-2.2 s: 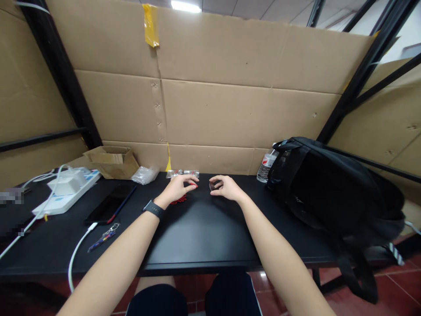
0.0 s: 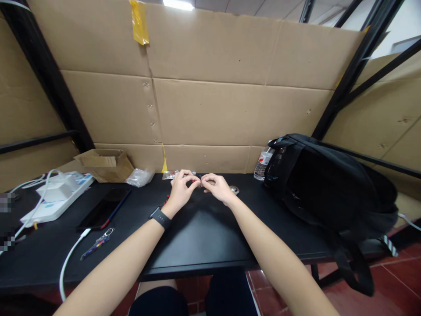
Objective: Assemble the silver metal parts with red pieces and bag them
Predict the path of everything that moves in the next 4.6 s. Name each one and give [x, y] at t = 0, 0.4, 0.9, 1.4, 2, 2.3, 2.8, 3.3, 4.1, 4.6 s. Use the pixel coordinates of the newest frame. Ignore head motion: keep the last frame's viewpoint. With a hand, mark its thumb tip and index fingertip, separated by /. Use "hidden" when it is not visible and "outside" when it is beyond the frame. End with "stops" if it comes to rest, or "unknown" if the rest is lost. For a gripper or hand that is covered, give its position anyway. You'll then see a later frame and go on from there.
silver metal disc: [201, 182] [201, 181] [197, 181] [195, 181] [203, 198] stops
small red piece: [199, 183] [198, 181] [200, 183] [199, 182] [205, 195] stops
silver metal disc: hidden hidden hidden hidden hidden hidden [232, 188] [232, 189] [215, 180] [197, 181]
small red piece: hidden hidden hidden hidden hidden hidden hidden [180, 183] [191, 184] [194, 182]
left hand: [199, 181]/[200, 181] [200, 182]/[200, 182] [198, 185]/[202, 175] [198, 189]/[198, 179] [187, 189]/[192, 186] [176, 192]/[178, 191] [178, 194]/[178, 196] [181, 185]/[181, 187] [192, 183]/[191, 184] [197, 181]/[198, 182]
right hand: [201, 182]/[201, 184] [201, 182]/[201, 186] [201, 182]/[203, 187] [202, 182]/[204, 187] [206, 193]/[206, 196] [219, 189]/[217, 184] [235, 196]/[230, 186] [236, 195]/[230, 186] [215, 187]/[214, 174] [195, 189]/[199, 178]

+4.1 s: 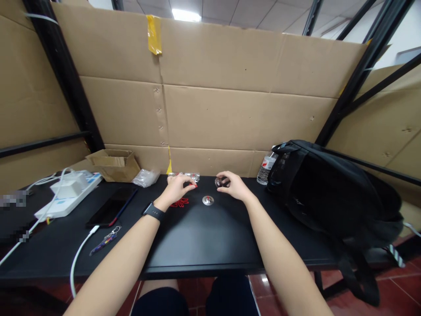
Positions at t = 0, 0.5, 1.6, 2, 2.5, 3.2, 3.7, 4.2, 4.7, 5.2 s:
silver metal disc: [208, 201] [208, 201] [208, 201] [208, 201] [208, 201] [208, 201] [208, 201] [209, 200] [212, 199] [207, 184]
small red piece: [209, 198] [209, 198] [209, 198] [209, 198] [209, 198] [209, 198] [209, 198] [211, 197] [210, 190] [209, 183]
silver metal disc: [218, 183] [202, 183] [201, 183] [204, 184] [201, 186] [199, 187] [199, 190] [201, 197] [200, 196] [201, 183]
small red piece: [195, 186] [199, 184] [200, 184] [203, 183] [202, 187] [205, 187] [202, 189] [199, 194] [199, 188] [199, 183]
left hand: [196, 186]/[195, 186] [201, 184]/[202, 184] [201, 182]/[202, 182] [202, 183]/[203, 183] [204, 195]/[207, 180] [200, 192]/[204, 184] [201, 189]/[200, 190] [199, 193]/[200, 194] [200, 192]/[198, 197] [200, 182]/[200, 183]
right hand: [218, 190]/[217, 177] [199, 191]/[203, 180] [203, 185]/[204, 184] [205, 184]/[204, 185] [207, 187]/[205, 189] [209, 187]/[208, 189] [208, 189]/[206, 189] [213, 198]/[210, 199] [216, 196]/[215, 198] [209, 184]/[210, 185]

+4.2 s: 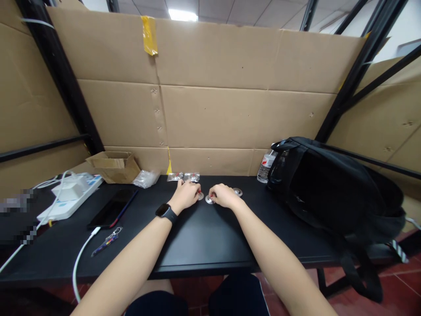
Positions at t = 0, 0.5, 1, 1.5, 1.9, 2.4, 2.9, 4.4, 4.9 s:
silver metal disc: [209, 199] [212, 198] [206, 184] [203, 182] [205, 185] [211, 179] [213, 177] [221, 173] [220, 196]
small red piece: [210, 197] [210, 190] [208, 183] [206, 182] hidden hidden hidden hidden hidden
silver metal disc: [201, 197] [200, 196] [200, 183] [202, 182] [204, 185] [209, 179] [212, 177] [219, 173] [219, 196]
small red piece: [199, 194] [199, 188] [198, 183] [200, 182] [201, 184] [207, 178] [209, 177] [217, 174] [216, 184]
small clear plastic bag: hidden hidden hidden hidden hidden hidden [145, 176] [205, 189] [207, 193]
left hand: [198, 193]/[200, 194] [200, 192]/[198, 197] [199, 182]/[200, 183] [202, 183]/[202, 183] [202, 185]/[202, 184] [151, 175]/[150, 172] [145, 175]/[141, 178] [208, 197]/[206, 200] [210, 210]/[215, 203]
right hand: [213, 198]/[210, 199] [216, 196]/[215, 198] [209, 183]/[210, 185] [206, 181]/[208, 183] [205, 183]/[204, 178] [210, 181]/[212, 174] [213, 180]/[214, 172] [218, 179]/[219, 171] [222, 202]/[220, 195]

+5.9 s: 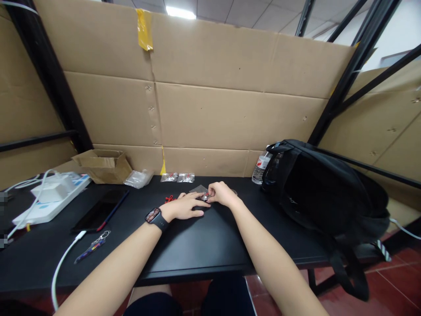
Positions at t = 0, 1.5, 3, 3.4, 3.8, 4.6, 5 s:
small clear plastic bag: [200, 194] [202, 192] [203, 196] [201, 196] [203, 183] [201, 178] [201, 178]
left hand: [203, 214]/[210, 207] [194, 196]/[194, 197] [196, 197]/[198, 186] [198, 198]/[200, 192] [170, 184]/[172, 183] [170, 196]/[167, 198] [173, 199]/[172, 200]
right hand: [209, 203]/[210, 197] [208, 196]/[208, 195] [208, 193]/[206, 189] [205, 200]/[202, 196] [209, 189]/[205, 185] [199, 190]/[200, 184] [225, 197]/[223, 183]

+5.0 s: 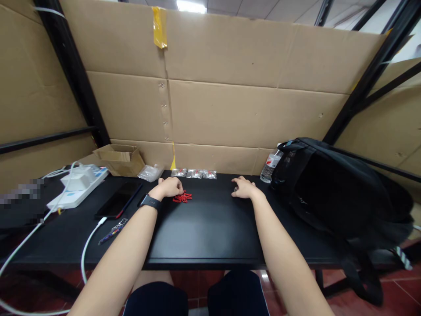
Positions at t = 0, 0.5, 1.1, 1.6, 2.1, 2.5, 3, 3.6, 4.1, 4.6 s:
silver metal disc: hidden [239, 189] [207, 180] [206, 179] [206, 180] [208, 179] [205, 185] [215, 195] stops
small red piece: hidden [192, 182] [203, 181] [203, 180] [204, 181] [207, 180] [209, 185] [218, 193] stops
left hand: [183, 193]/[182, 194] [191, 183]/[191, 181] [203, 180]/[203, 181] [204, 180]/[205, 181] [206, 181]/[206, 182] [206, 182]/[206, 183] [210, 190]/[209, 184] [181, 192]/[182, 192] [182, 185]/[182, 188] [190, 177]/[191, 179]
right hand: [234, 194]/[232, 181] [239, 194]/[237, 186] [205, 187]/[206, 175] [205, 186]/[206, 175] [206, 182]/[210, 183] [209, 182]/[209, 186] [211, 181]/[211, 184] [228, 189]/[227, 187] [242, 197]/[236, 188] [243, 197]/[238, 188]

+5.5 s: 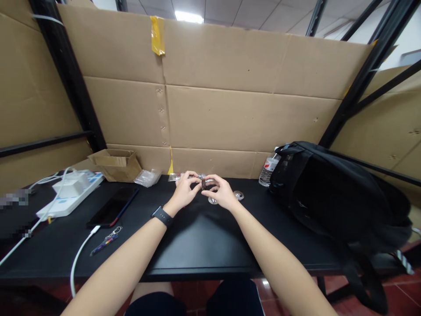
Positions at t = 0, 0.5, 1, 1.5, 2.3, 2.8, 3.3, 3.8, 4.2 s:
silver metal disc: [212, 200] [212, 200] [212, 200] [212, 200] [213, 199] [206, 184] [205, 185] [209, 184] [214, 180]
silver metal disc: [204, 184] [204, 185] [203, 186] [201, 194] [203, 196] [204, 184] [204, 185] [207, 184] [212, 180]
small red piece: [200, 184] [201, 186] [204, 186] [204, 192] [201, 194] [202, 185] [202, 185] [204, 184] [209, 179]
left hand: [201, 184]/[203, 185] [202, 185]/[203, 187] [200, 181]/[204, 178] [203, 192]/[203, 193] [202, 193]/[202, 196] [203, 184]/[204, 185] [203, 185]/[203, 186] [185, 176]/[186, 173] [149, 181]/[147, 180]
right hand: [203, 193]/[204, 180] [201, 193]/[206, 185] [206, 187]/[206, 191] [208, 189]/[208, 192] [217, 196]/[216, 199] [207, 185]/[208, 187] [206, 187]/[207, 180] [207, 187]/[209, 178] [212, 183]/[214, 175]

